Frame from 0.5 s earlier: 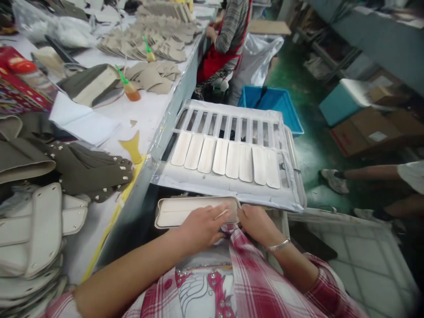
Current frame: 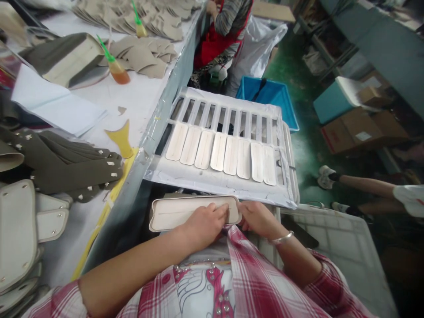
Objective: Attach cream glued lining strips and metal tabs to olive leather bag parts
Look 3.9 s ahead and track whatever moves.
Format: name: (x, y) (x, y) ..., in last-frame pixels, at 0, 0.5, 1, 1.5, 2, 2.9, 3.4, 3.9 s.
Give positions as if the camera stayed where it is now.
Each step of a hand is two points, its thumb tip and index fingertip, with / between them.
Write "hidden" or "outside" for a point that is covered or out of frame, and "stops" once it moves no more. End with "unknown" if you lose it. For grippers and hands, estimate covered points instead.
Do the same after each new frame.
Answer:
left hand: (223, 233)/(228, 214) (224, 233)/(227, 215) (226, 230)/(227, 215) (139, 231)/(128, 232) (156, 227)/(153, 242) (145, 216)/(144, 238) (143, 216)/(143, 227) (154, 209)/(149, 221)
right hand: (237, 203)/(239, 219) (235, 209)/(242, 217) (231, 211)/(240, 214) (231, 209)/(244, 216) (157, 226)/(167, 223) (161, 218)/(166, 211) (160, 218)/(166, 213) (157, 216)/(163, 209)

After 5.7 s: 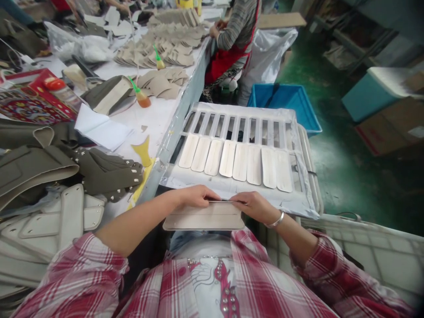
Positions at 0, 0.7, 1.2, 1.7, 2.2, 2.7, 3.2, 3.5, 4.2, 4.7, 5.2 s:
left hand: (205, 204)/(223, 202) (215, 210)/(225, 206) (210, 209)/(221, 204) (188, 208)/(203, 204) (170, 207)/(183, 204) (166, 210)/(177, 202) (206, 238)/(207, 229) (208, 235)/(208, 229) (210, 230)/(210, 230) (209, 227)/(209, 227) (196, 226)/(196, 216)
right hand: (235, 203)/(229, 205) (231, 203)/(231, 209) (223, 207)/(219, 208) (205, 203)/(198, 205) (187, 202)/(182, 203) (188, 204)/(184, 199) (231, 236)/(229, 232) (231, 235)/(229, 234) (233, 226)/(232, 225) (224, 224)/(227, 246) (208, 221)/(205, 239)

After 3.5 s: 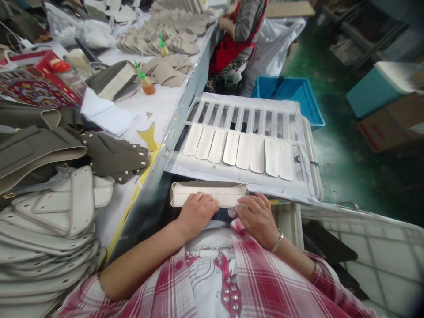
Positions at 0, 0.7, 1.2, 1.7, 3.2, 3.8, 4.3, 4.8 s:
olive leather bag with cream base strip: (209, 194) (209, 192) (208, 194) (206, 192) (206, 189) (204, 187) (205, 191) (197, 181)
left hand: (216, 210)/(215, 206) (217, 206)/(217, 206) (216, 203)/(216, 204) (204, 202)/(204, 193) (190, 197)/(188, 201) (185, 194)/(185, 190) (174, 198)/(175, 198) (176, 195)/(179, 189)
right hand: (238, 210)/(236, 209) (239, 203)/(239, 202) (231, 201)/(233, 221) (216, 197)/(212, 214) (202, 197)/(198, 209) (190, 194)/(187, 207) (184, 196)/(180, 207) unknown

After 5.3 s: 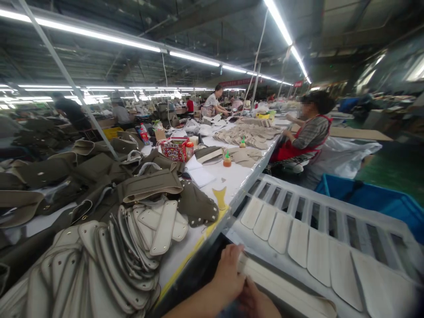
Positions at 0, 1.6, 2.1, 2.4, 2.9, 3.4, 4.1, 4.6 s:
olive leather bag with cream base strip: (286, 290) hidden outside outside (287, 301) (285, 293) (279, 293) (278, 295)
yellow plastic scraper: (220, 198) (224, 198) (308, 239) (383, 303) outside outside outside outside
left hand: (240, 278)/(245, 250) (234, 212)/(231, 205) (288, 263)/(297, 246) outside (319, 294)/(308, 282) (335, 312)/outside (318, 276)/outside (330, 290)/(320, 314)

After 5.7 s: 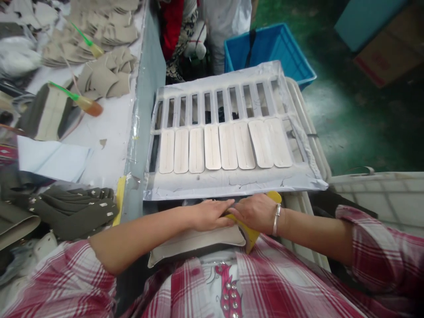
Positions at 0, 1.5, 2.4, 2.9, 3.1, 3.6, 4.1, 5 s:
olive leather bag with cream base strip: (197, 241) (188, 239) (190, 235) (187, 239) (187, 239) (182, 235) (181, 237) (182, 239)
yellow plastic scraper: (253, 225) (256, 254) (258, 248) (259, 250) (257, 249) (243, 243) (237, 243) (253, 209)
left hand: (235, 224)/(236, 207) (229, 240)/(235, 211) (225, 253)/(226, 201) (229, 242)/(233, 209) (226, 241)/(233, 210) (217, 230)/(231, 212) (217, 231)/(231, 214) (228, 246)/(220, 214)
right hand: (230, 211)/(240, 214) (246, 245)/(246, 243) (247, 245)/(249, 245) (245, 243)/(251, 251) (243, 240)/(247, 251) (236, 235)/(237, 241) (228, 232)/(232, 238) (231, 210)/(231, 202)

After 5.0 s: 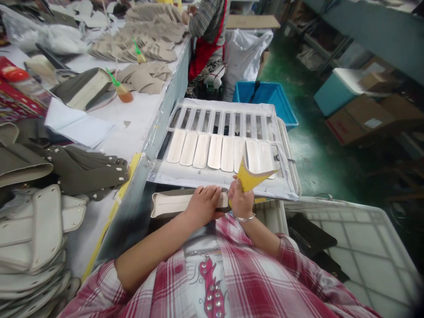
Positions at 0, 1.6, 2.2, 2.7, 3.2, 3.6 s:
olive leather bag with cream base strip: (189, 203) (186, 207) (187, 204) (195, 201) (188, 194) (196, 201)
yellow plastic scraper: (249, 179) (215, 173) (157, 186) (156, 185) (167, 186) (182, 194)
left hand: (223, 214)/(221, 189) (193, 216)/(184, 188) (127, 200)/(156, 191) (144, 205)/(159, 207) (148, 197)/(157, 193) (157, 193)/(163, 188)
right hand: (235, 177)/(234, 177) (211, 166)/(210, 177) (140, 187)/(156, 184) (137, 196)/(151, 192) (148, 192)/(161, 190) (161, 192)/(174, 192)

